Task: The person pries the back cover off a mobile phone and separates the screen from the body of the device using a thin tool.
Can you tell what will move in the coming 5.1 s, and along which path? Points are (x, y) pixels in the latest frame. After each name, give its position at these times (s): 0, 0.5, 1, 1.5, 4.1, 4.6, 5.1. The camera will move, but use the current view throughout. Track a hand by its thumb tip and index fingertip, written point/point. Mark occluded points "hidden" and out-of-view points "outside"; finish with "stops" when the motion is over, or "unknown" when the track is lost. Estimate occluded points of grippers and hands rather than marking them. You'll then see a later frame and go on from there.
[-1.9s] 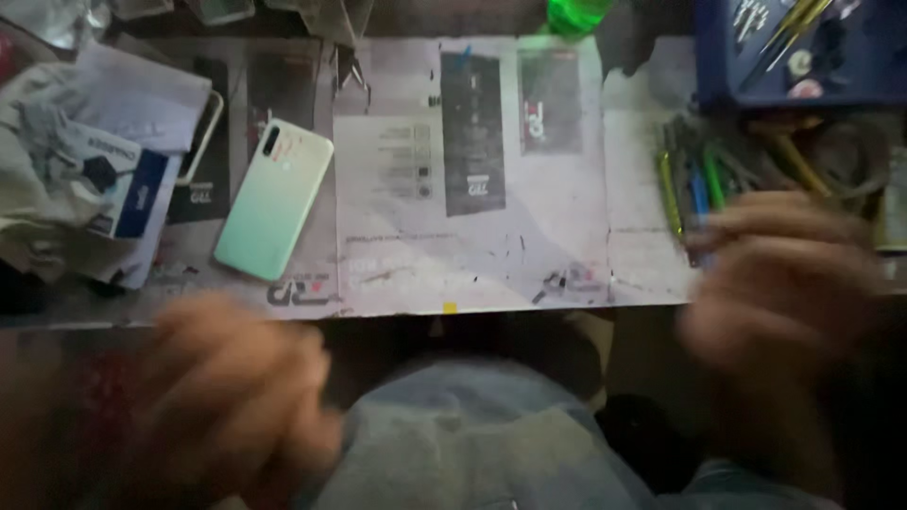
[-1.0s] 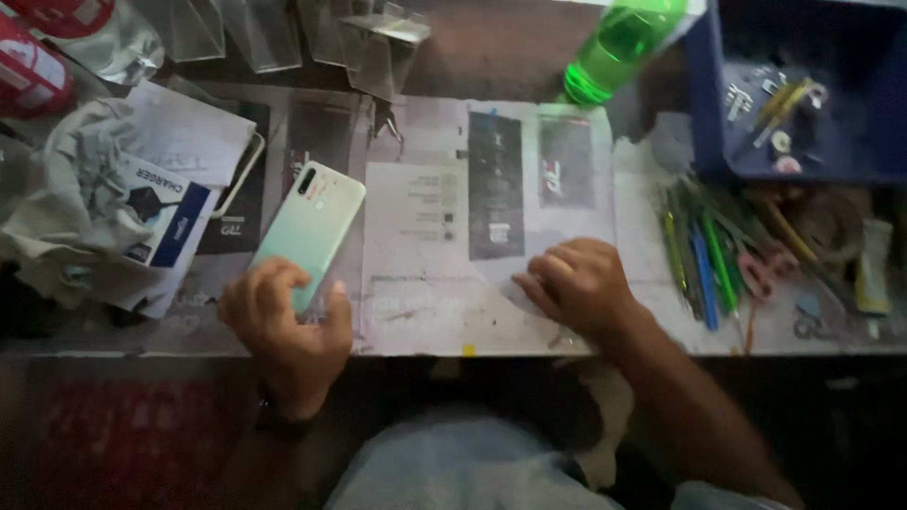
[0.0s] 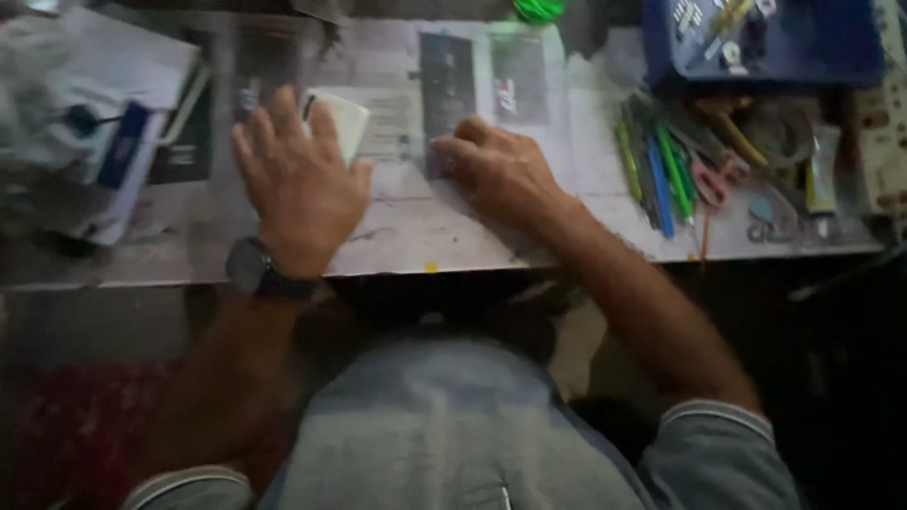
white and mint green smartphone: (317, 156) (362, 163) (432, 88) (425, 96) (438, 99) (435, 81) (437, 89)
left hand: (365, 161)/(310, 101) (381, 177)/(340, 136) (425, 110)/(436, 75) (410, 85)/(427, 88) (447, 102)/(430, 133) (429, 102)/(438, 70) (417, 104)/(438, 85)
right hand: (448, 175)/(434, 154) (427, 164)/(426, 152) (478, 93)/(482, 68) (465, 119)/(460, 116) (599, 241)/(619, 207) (584, 106)/(602, 69) (469, 94)/(457, 101)

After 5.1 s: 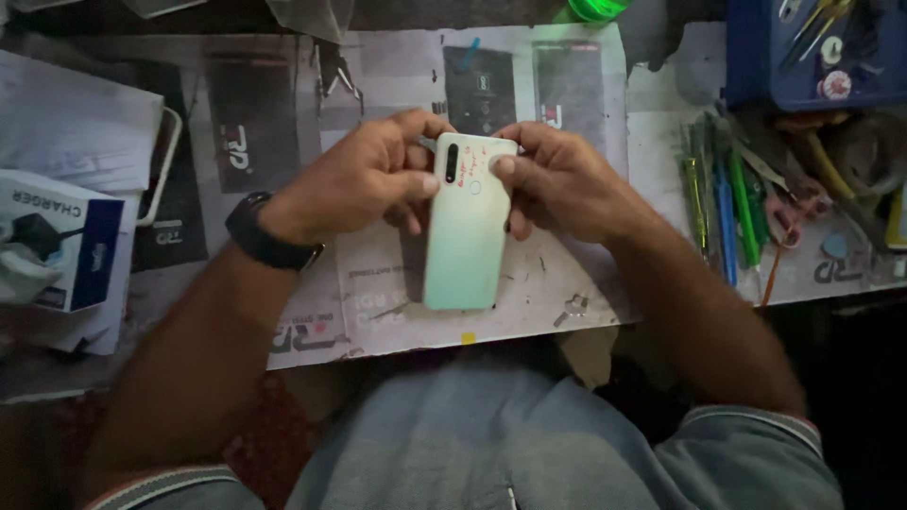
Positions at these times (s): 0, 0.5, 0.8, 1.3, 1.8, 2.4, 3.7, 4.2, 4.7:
white and mint green smartphone: (469, 221) (463, 227) (462, 226) (463, 227) (460, 226) (473, 192) (445, 200) (449, 204) (447, 209)
left hand: (435, 182)/(460, 149) (430, 173)/(455, 155) (429, 174)/(452, 158) (430, 178)/(455, 158) (430, 176)/(455, 153) (468, 209)/(450, 112) (415, 143)/(487, 158) (446, 181)/(451, 125) (447, 205)/(448, 129)
right hand: (497, 161)/(481, 160) (507, 160)/(478, 160) (511, 160)/(477, 159) (507, 161)/(478, 159) (507, 161)/(477, 157) (519, 134)/(499, 122) (516, 151)/(500, 110) (478, 246)/(460, 148) (480, 246)/(462, 168)

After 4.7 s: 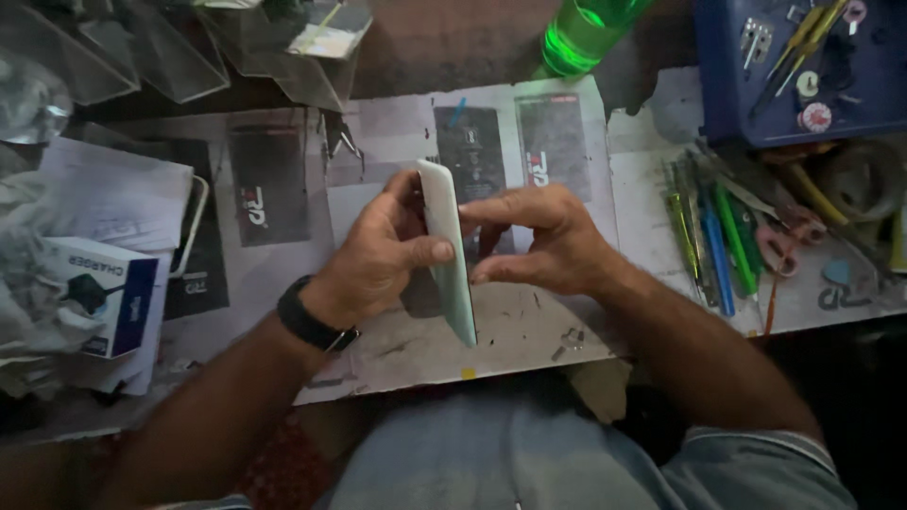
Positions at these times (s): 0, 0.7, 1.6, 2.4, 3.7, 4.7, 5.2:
white and mint green smartphone: (448, 251) (462, 245) (457, 247) (448, 236) (485, 237) (514, 238) (523, 306)
thin metal pry tool with orange cord: (771, 279) (771, 279) (771, 279) (771, 279) (771, 279) outside (758, 169)
left hand: (447, 247)/(448, 181) (454, 239)/(445, 202) (436, 208)/(448, 169) (430, 183)/(451, 170) (442, 186)/(429, 189) (495, 195)/(473, 167) (658, 264)/(649, 193)
right hand: (479, 282)/(459, 214) (491, 238)/(474, 204) (489, 231)/(471, 192) (471, 281)/(452, 265) (535, 371)/(538, 359) outside (835, 251)/(808, 242)

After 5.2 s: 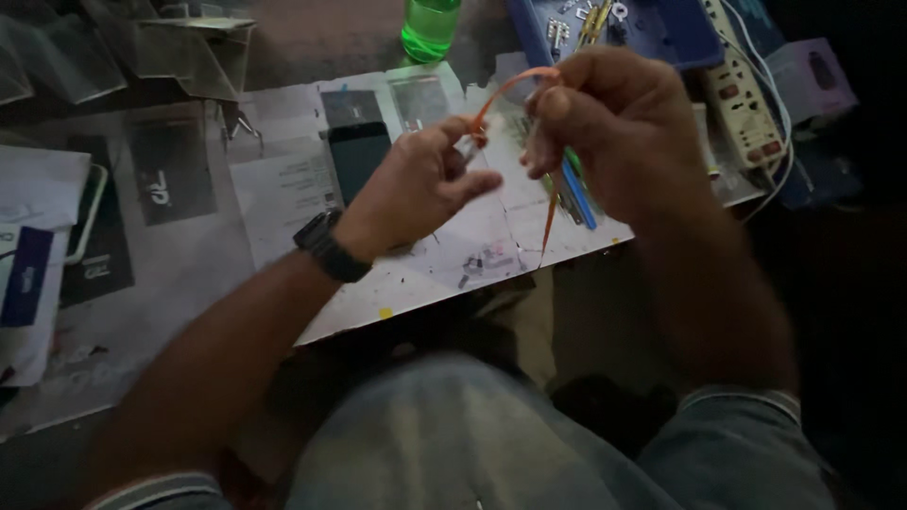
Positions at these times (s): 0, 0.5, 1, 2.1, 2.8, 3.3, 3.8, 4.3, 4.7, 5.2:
white and mint green smartphone: (363, 170) (363, 170) (363, 170) (363, 170) (404, 181) (400, 169) (364, 166) (353, 153) (349, 162) (364, 133)
thin metal pry tool with orange cord: (527, 92) (471, 163) (467, 157) (470, 156) (433, 198) (437, 193) (455, 170) (445, 161) (440, 180) (447, 160)
left hand: (494, 180)/(479, 137) (462, 170)/(466, 149) (455, 165)/(443, 155) (408, 132)/(394, 117) (385, 181)/(356, 182) (398, 175)/(392, 177) (362, 173)/(410, 160) (395, 192)/(397, 124) (388, 189)/(381, 133) (412, 184)/(392, 99)
right hand: (554, 98)/(541, 99) (569, 102)/(519, 115) (476, 155)/(469, 140) (484, 137)/(478, 133) (437, 171)/(422, 170) (439, 175)/(420, 171) (462, 137)/(450, 146) (448, 146)/(438, 139) (440, 167)/(435, 162) (448, 158)/(441, 142)

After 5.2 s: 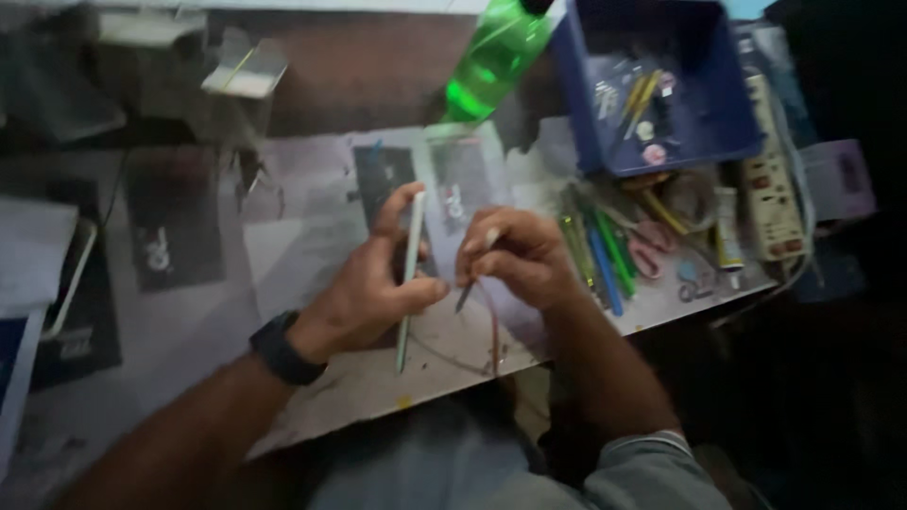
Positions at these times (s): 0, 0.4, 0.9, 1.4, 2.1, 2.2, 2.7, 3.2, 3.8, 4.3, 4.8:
thin metal pry tool with orange cord: (478, 265) (466, 270) (457, 272) (447, 263) (450, 254) (451, 253) (454, 253) (452, 253) (456, 254) (455, 251) (448, 249)
left hand: (440, 290)/(421, 183) (426, 301)/(407, 191) (423, 301)/(394, 204) (438, 305)/(385, 198) (446, 306)/(390, 200) stops
right hand: (480, 264)/(474, 248) (473, 267)/(478, 256) (459, 269)/(456, 253) (440, 264)/(444, 246) (443, 257)/(445, 239) (445, 256)/(446, 238) (449, 252)/(451, 237) (444, 253)/(447, 240) (446, 253)/(452, 241) (447, 252)/(452, 240) (431, 250)/(445, 241)

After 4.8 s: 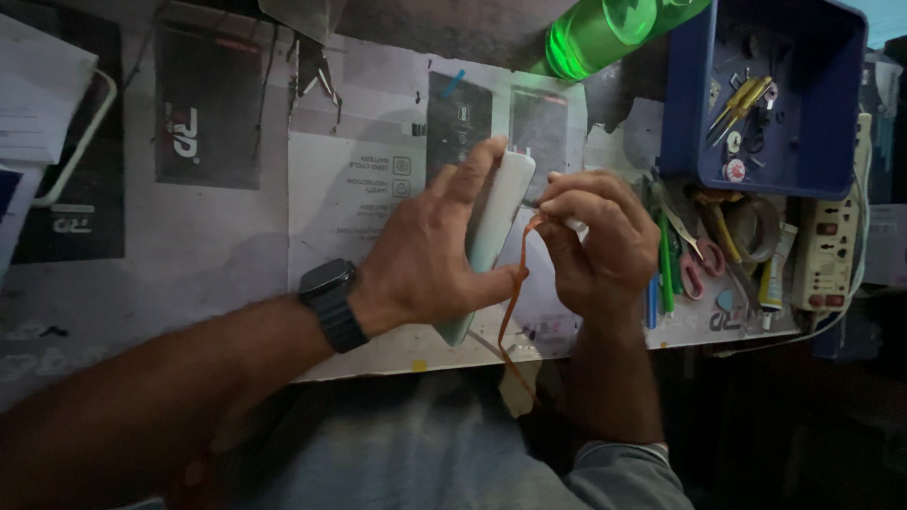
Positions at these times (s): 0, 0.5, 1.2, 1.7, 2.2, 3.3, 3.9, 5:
white and mint green smartphone: (489, 244) (492, 244) (494, 244) (497, 245) (496, 244) (493, 242) (461, 212) (466, 199)
thin metal pry tool with orange cord: (546, 215) (544, 221) (543, 220) (540, 220) (537, 219) (582, 224) (730, 424) (730, 424)
left hand: (518, 273)/(489, 134) (518, 267)/(489, 133) (517, 267)/(491, 136) (517, 270)/(495, 138) (517, 266)/(493, 136) (514, 265)/(493, 134) (471, 229)/(481, 124) (479, 199)/(468, 139)
right hand: (530, 212)/(552, 209) (528, 215)/(553, 212) (525, 211)/(553, 208) (522, 211)/(550, 208) (523, 209)/(549, 205) (560, 197)/(579, 197) (558, 239)/(601, 189) (508, 140)/(499, 85)

